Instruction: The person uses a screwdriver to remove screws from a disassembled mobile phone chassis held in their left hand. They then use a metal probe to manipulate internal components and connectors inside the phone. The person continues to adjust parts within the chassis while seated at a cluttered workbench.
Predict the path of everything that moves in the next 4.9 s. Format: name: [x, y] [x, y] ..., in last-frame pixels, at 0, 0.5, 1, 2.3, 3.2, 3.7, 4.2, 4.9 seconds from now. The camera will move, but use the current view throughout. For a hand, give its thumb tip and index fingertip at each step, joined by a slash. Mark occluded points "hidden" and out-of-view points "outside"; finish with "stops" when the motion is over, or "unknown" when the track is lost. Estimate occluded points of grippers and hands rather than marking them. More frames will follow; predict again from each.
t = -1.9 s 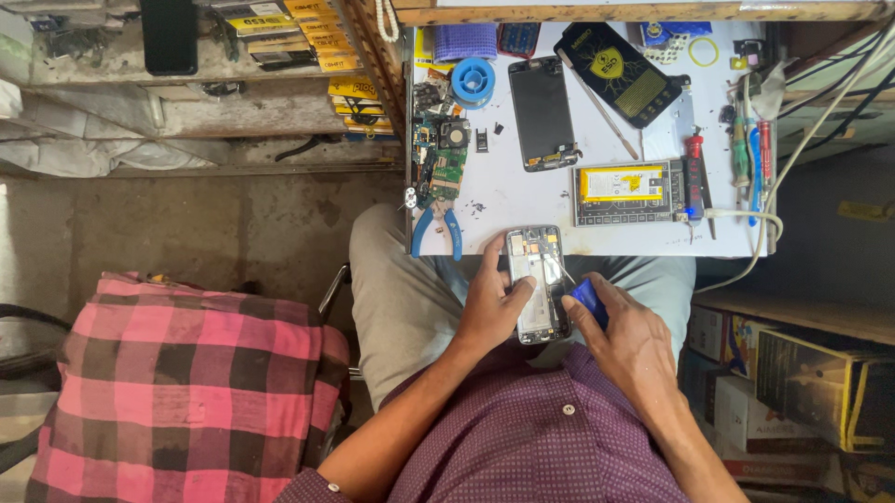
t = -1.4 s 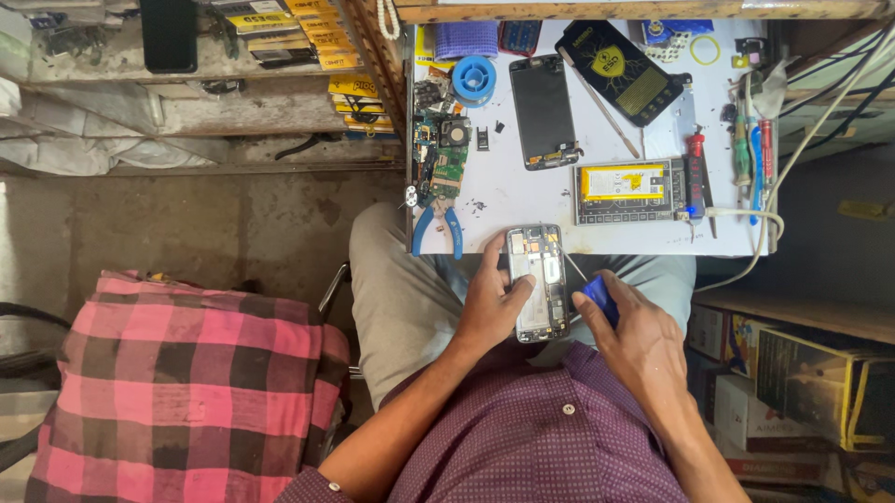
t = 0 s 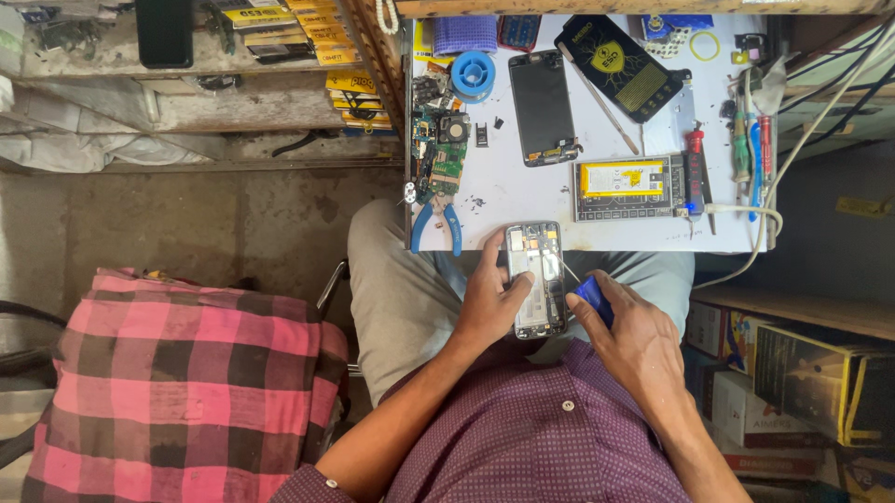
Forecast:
blue electric screwdriver: [592, 298] [591, 297] [593, 302] [601, 298] [611, 300] [605, 302] stops
right hand: [572, 300]/[604, 274] [570, 299]/[600, 272] [573, 305]/[600, 280] [579, 298]/[613, 277] [588, 298]/[622, 277] [583, 303]/[613, 279] stops

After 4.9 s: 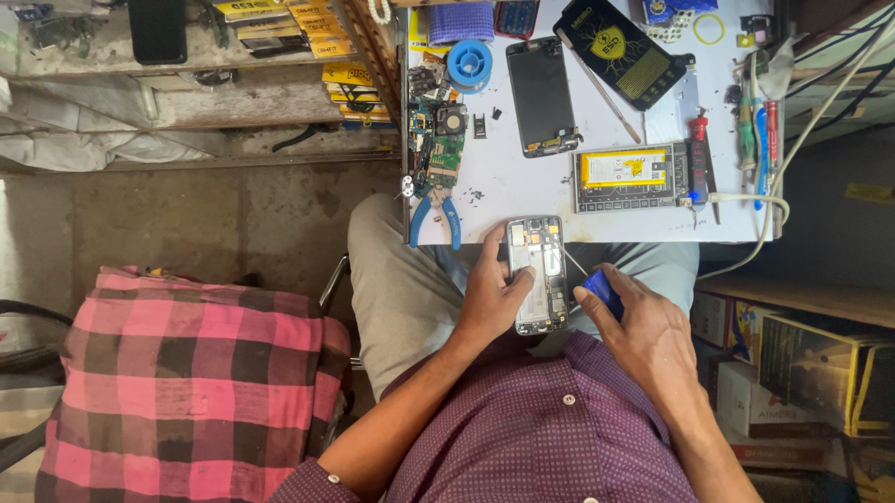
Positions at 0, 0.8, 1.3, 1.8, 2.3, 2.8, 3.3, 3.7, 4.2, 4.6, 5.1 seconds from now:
disassembled phone chassis: [537, 275] [537, 272] [537, 271] [539, 278] [537, 277] [543, 287] [542, 289] [542, 288] [539, 282] [514, 266] [517, 267]
blue electric screwdriver: [603, 292] [610, 292] [611, 290] [630, 288] [621, 291] [607, 246] [608, 239] [643, 252] [682, 264] [684, 288] [648, 282]
left hand: [529, 272]/[505, 222] [529, 270]/[506, 221] [527, 269]/[503, 219] [530, 273]/[506, 225] [529, 274]/[505, 225] [538, 282]/[515, 229] [537, 286]/[516, 234] [536, 284]/[516, 233] [530, 278]/[509, 228] [507, 263]/[479, 218] [510, 265]/[488, 223]
right hand: [580, 293]/[610, 268] [586, 290]/[619, 269] [587, 289]/[622, 267] [606, 286]/[639, 265] [593, 294]/[624, 269] [567, 247]/[601, 222] [574, 237]/[601, 220] [605, 241]/[636, 223] [644, 249]/[679, 232] [643, 273]/[671, 255] [606, 282]/[631, 266]

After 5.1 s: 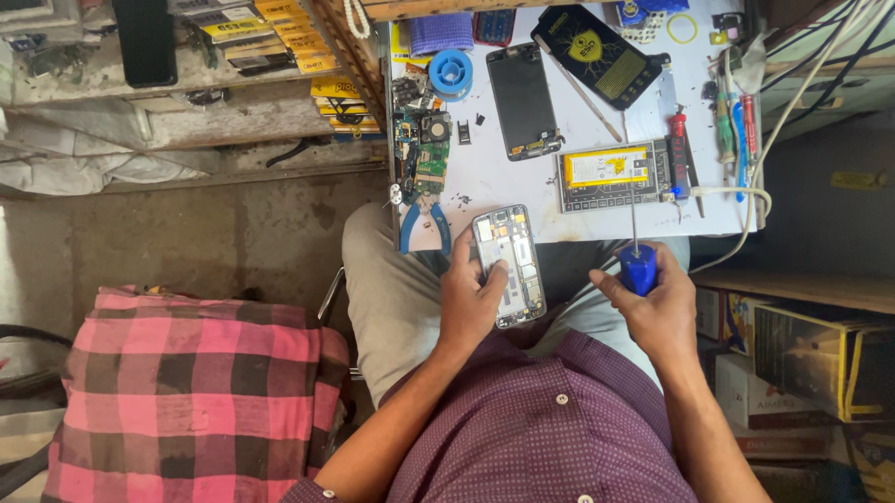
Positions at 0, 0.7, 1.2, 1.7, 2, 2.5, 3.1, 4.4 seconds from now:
disassembled phone chassis: [509, 267] [514, 269] [514, 268] [513, 267] [513, 265] [515, 264] [513, 266] [534, 295]
blue electric screwdriver: [639, 275] [581, 285] [579, 284] [580, 281] [582, 280] [585, 280] [584, 279] [602, 245]
left hand: [502, 265]/[479, 225] [509, 266]/[482, 229] [508, 266]/[481, 228] [506, 266]/[483, 228] [506, 264]/[483, 226] [507, 262]/[482, 223] [508, 264]/[484, 224] [530, 292]/[518, 246]
right hand: [598, 277]/[622, 261] [562, 286]/[583, 270] [561, 284]/[582, 270] [563, 283]/[583, 270] [562, 279]/[586, 266] [566, 279]/[589, 268] [565, 281]/[586, 269] [567, 250]/[591, 225]

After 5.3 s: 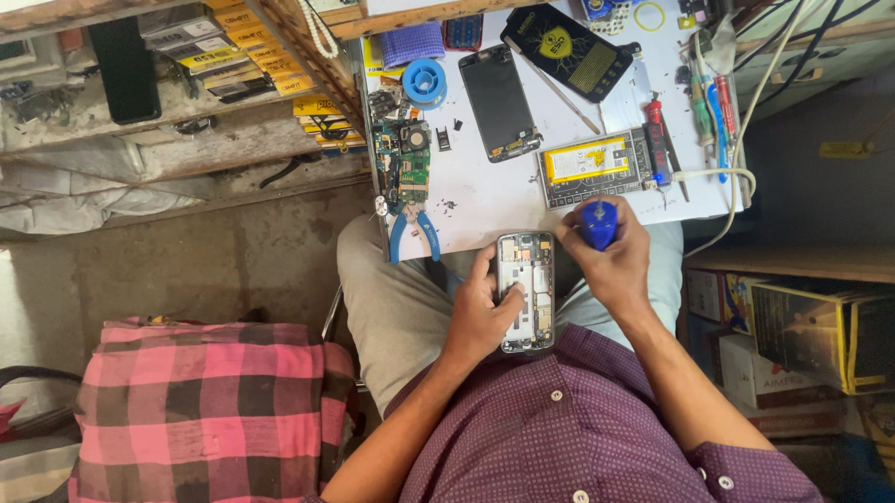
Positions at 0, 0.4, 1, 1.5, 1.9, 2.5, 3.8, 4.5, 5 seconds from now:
disassembled phone chassis: [526, 292] [524, 290] [502, 240] [496, 213] [497, 213] [489, 228] [494, 245] [503, 237] [521, 195]
blue electric screwdriver: [598, 229] [623, 236] [650, 271] [634, 298] [629, 306] [644, 298] [694, 85] [689, 20] [696, 40]
left hand: [521, 289]/[504, 244] [516, 287]/[496, 241] [496, 240]/[471, 200] [490, 214]/[462, 172] [490, 215]/[461, 174] [480, 224]/[458, 174] [491, 244]/[466, 194] [491, 235]/[482, 194] [515, 196]/[500, 156]
right hand: [560, 229]/[580, 213] [585, 230]/[611, 212] [614, 261]/[635, 251] [594, 293]/[612, 277] [612, 287]/[622, 260] [636, 274]/[631, 241] [675, 99]/[687, 48] [663, 42]/outside [546, 234]/[541, 199]

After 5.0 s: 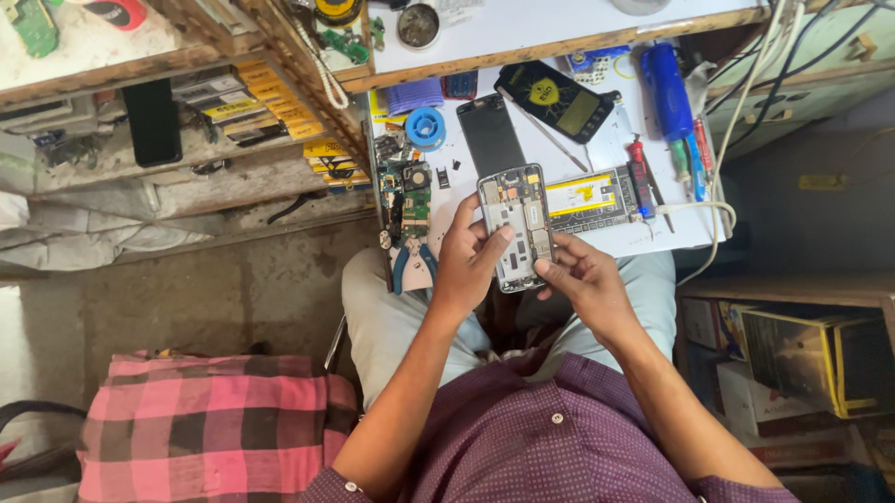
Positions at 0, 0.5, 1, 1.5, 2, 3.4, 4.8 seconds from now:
disassembled phone chassis: [516, 228] [517, 234] [526, 256] [525, 256] [523, 260] [529, 280] [532, 292]
left hand: [509, 229]/[496, 192] [497, 214]/[490, 183] [504, 258]/[485, 195] [495, 252]/[486, 210] [497, 258]/[483, 216] [523, 298]/[496, 228] [529, 307]/[501, 238]
right hand: [540, 264]/[535, 231] [547, 263]/[538, 232] [569, 254]/[542, 245] [567, 253]/[541, 246] [562, 256]/[538, 248] [560, 287]/[533, 266] [547, 301]/[538, 279]

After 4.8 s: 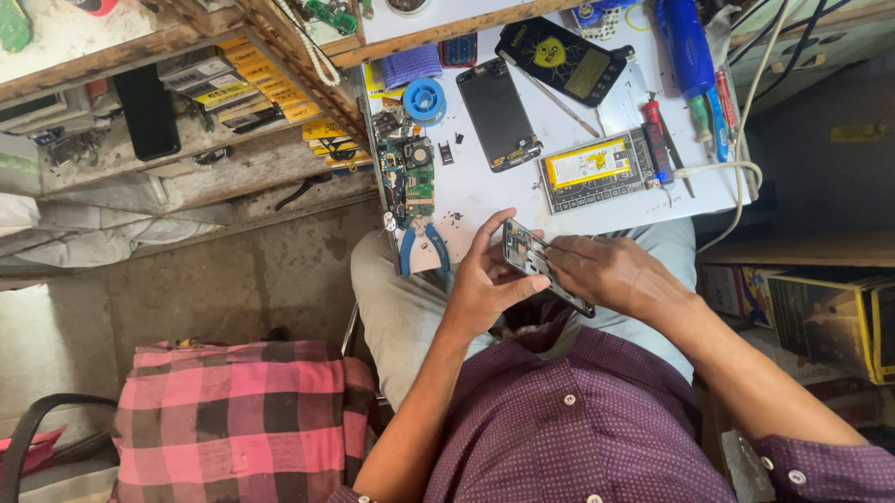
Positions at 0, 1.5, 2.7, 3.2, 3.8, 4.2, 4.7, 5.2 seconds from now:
thin metal probe: [551, 247] [560, 244] [569, 254] [569, 258] [573, 261] [566, 266] [579, 259] [580, 261]
left hand: [543, 283]/[511, 212] [562, 299]/[527, 217] [560, 297]/[523, 220] [565, 300]/[528, 222] stops
right hand: [561, 276]/[552, 253] [559, 262]/[553, 247] [564, 257]/[554, 241] [560, 261]/[552, 245] [560, 263]/[552, 247] [558, 264]/[555, 251] [566, 260]/[558, 245] [567, 261]/[557, 247]

